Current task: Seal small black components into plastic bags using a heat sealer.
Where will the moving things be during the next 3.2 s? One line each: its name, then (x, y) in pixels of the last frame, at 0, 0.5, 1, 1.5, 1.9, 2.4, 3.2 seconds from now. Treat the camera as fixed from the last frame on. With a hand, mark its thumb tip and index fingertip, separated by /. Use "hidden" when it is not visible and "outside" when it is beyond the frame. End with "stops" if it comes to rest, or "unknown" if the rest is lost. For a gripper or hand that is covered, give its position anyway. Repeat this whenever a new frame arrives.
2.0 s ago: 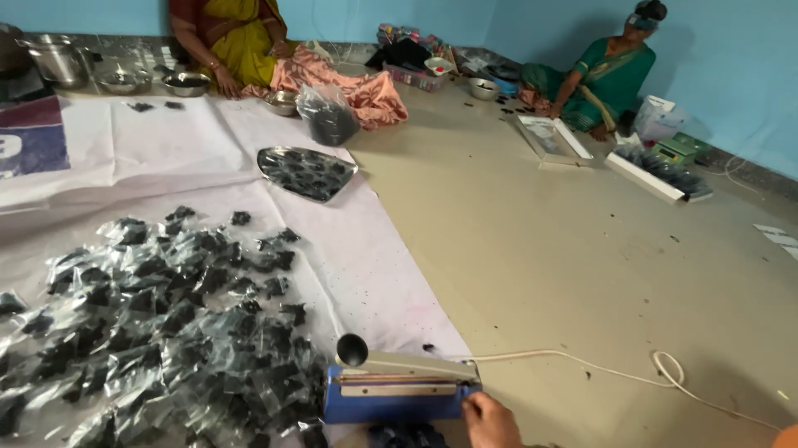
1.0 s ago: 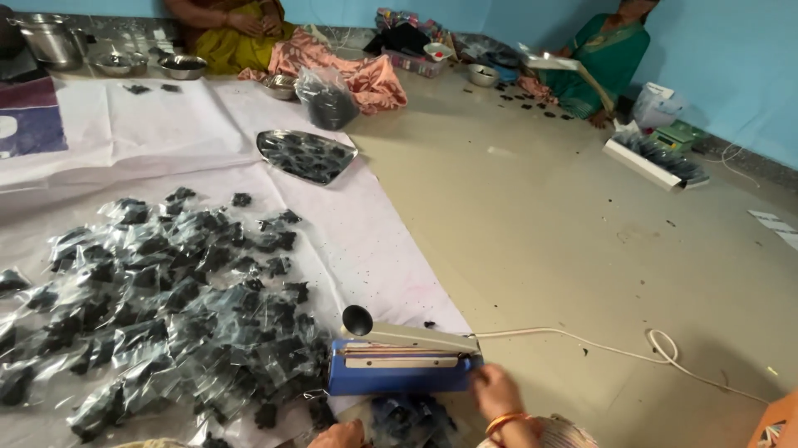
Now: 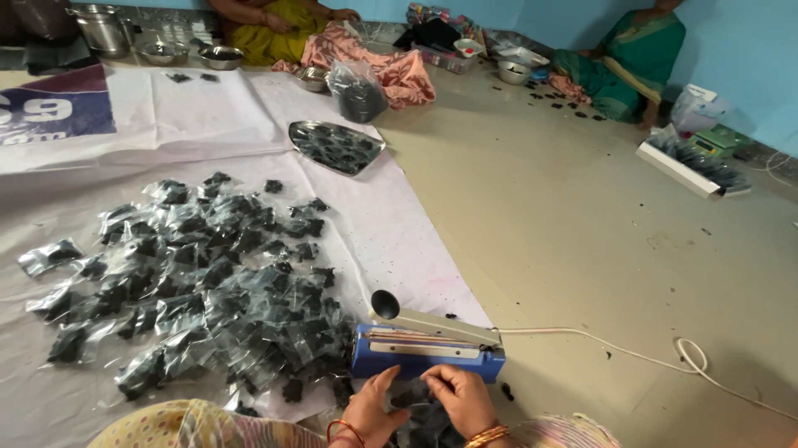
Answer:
small clear bag of black components: (421, 404) (419, 401) (416, 401) (406, 384) (404, 387) (403, 374) (397, 367)
left hand: (404, 410)/(394, 372) (409, 392)/(416, 393) (416, 403)/(418, 398) (402, 380)/(400, 381) (402, 382)/(404, 385) (399, 377)/(400, 376) (404, 364)/(404, 371)
right hand: (430, 378)/(427, 378) (428, 398)/(434, 394) (422, 395)/(428, 395) (416, 377)/(417, 380) (416, 381)/(416, 382) (416, 367)/(417, 369) (327, 291)/(355, 314)

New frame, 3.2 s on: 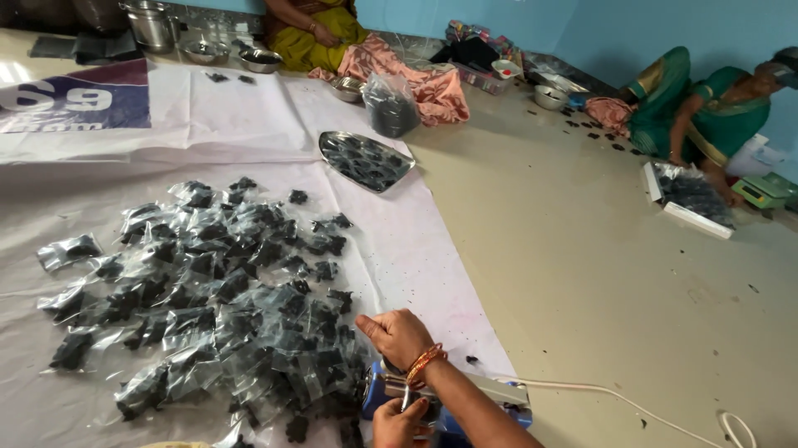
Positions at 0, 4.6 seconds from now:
left hand: (424, 399)/(423, 405) outside
right hand: (357, 319)/(383, 345) outside/(464, 442)

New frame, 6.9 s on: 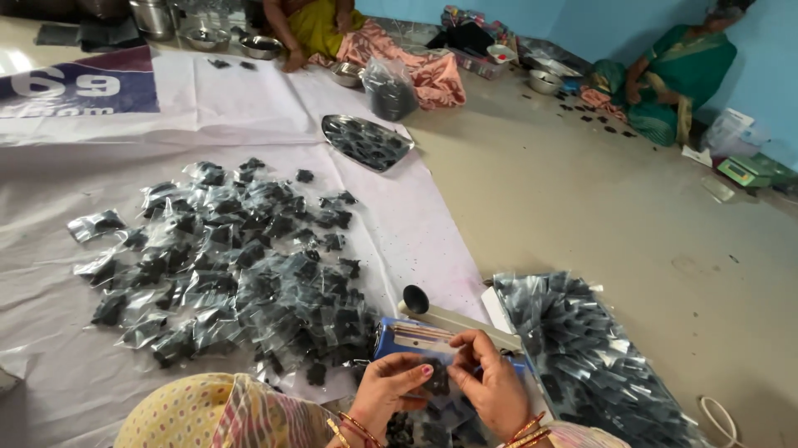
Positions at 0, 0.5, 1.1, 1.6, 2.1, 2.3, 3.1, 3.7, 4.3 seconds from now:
blue heat sealer: (446, 345) (446, 345) (446, 345) (446, 345) (446, 345) (446, 345) (460, 360) (460, 347) (460, 347)
small clear bag of black components: (439, 375) (439, 380) (442, 359) (440, 361) (442, 356) (437, 358) (430, 370) hidden hidden
left hand: (424, 364)/(425, 363) (428, 370)/(430, 367) (433, 359)/(433, 360) (435, 351)/(434, 357) (433, 356)/(433, 364) (433, 358)/(433, 367) (431, 367)/(434, 375) (349, 310)/(359, 327) (411, 386)/(411, 388)
right hand: (450, 372)/(454, 347) (447, 377)/(443, 372) (470, 354)/(474, 350) (451, 364)/(453, 372) (465, 345)/(471, 349) (447, 282)/(452, 285) (378, 296)/(393, 312) (481, 344)/(484, 346) (471, 390)/(474, 387)

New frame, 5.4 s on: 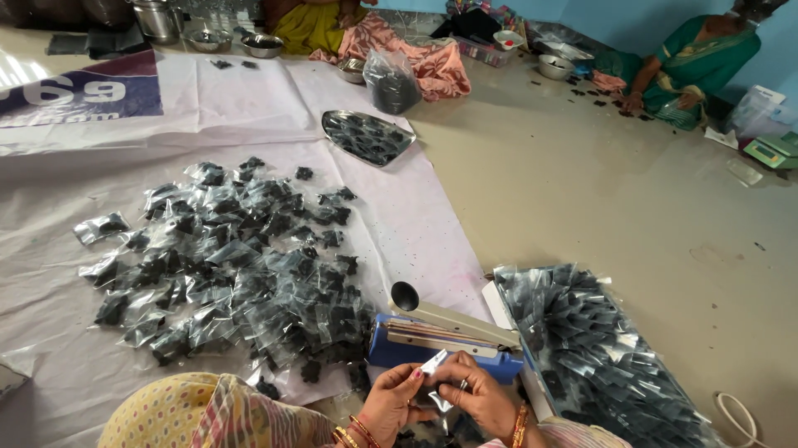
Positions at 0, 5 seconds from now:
right hand: (441, 390)/(433, 376) (482, 352)/(476, 351)

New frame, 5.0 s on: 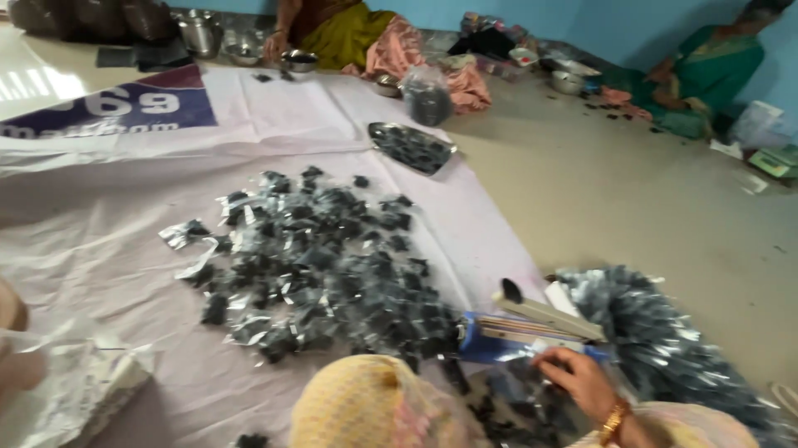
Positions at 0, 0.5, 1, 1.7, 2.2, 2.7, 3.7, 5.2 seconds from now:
blue heat sealer: (532, 333) (532, 333) (532, 333) (532, 333) (532, 333) (532, 333) (522, 362) (524, 357)
small clear bag of black components: (529, 371) (535, 372) (529, 390) (506, 392) (490, 378) (489, 379) (485, 377) hidden
right hand: (545, 368)/(538, 367) (565, 374)/(558, 372) (544, 379)/(537, 383) (520, 378)/(519, 356) (503, 373)/(502, 377) (532, 334)/(533, 335) (435, 309)/(455, 322) (530, 388)/(523, 387)

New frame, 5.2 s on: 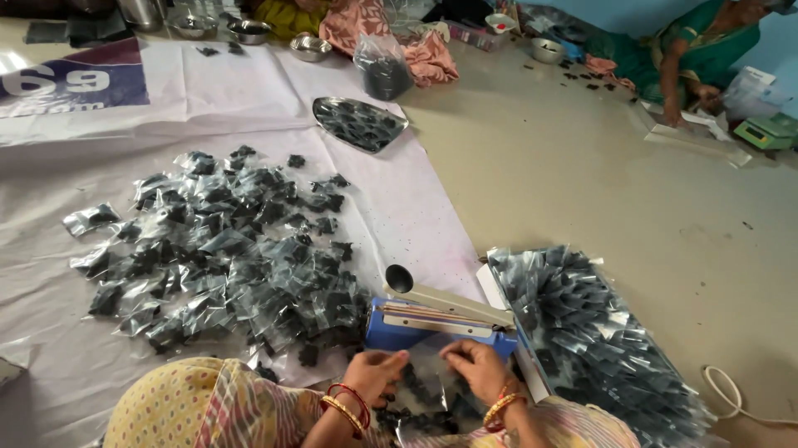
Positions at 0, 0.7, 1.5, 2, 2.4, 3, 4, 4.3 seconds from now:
small clear plastic bag: (425, 370) (389, 332) (409, 376) (411, 392) (407, 400) (409, 388) (412, 398) (412, 398)
small black components: hidden hidden (453, 388) (447, 386) (421, 399) (432, 389) hidden hidden
left hand: (399, 354)/(391, 357) (370, 329)/(371, 338) (388, 368)/(384, 381) (402, 384)/(396, 388) (408, 397)/(402, 388) (404, 381)/(406, 378) stops
right hand: (450, 357)/(444, 356) (380, 428)/(366, 393) (450, 368)/(447, 368) (430, 396)/(433, 387) (398, 411)/(397, 396) (434, 385)/(425, 378) (425, 388)/(426, 384) (425, 379)/(421, 383)

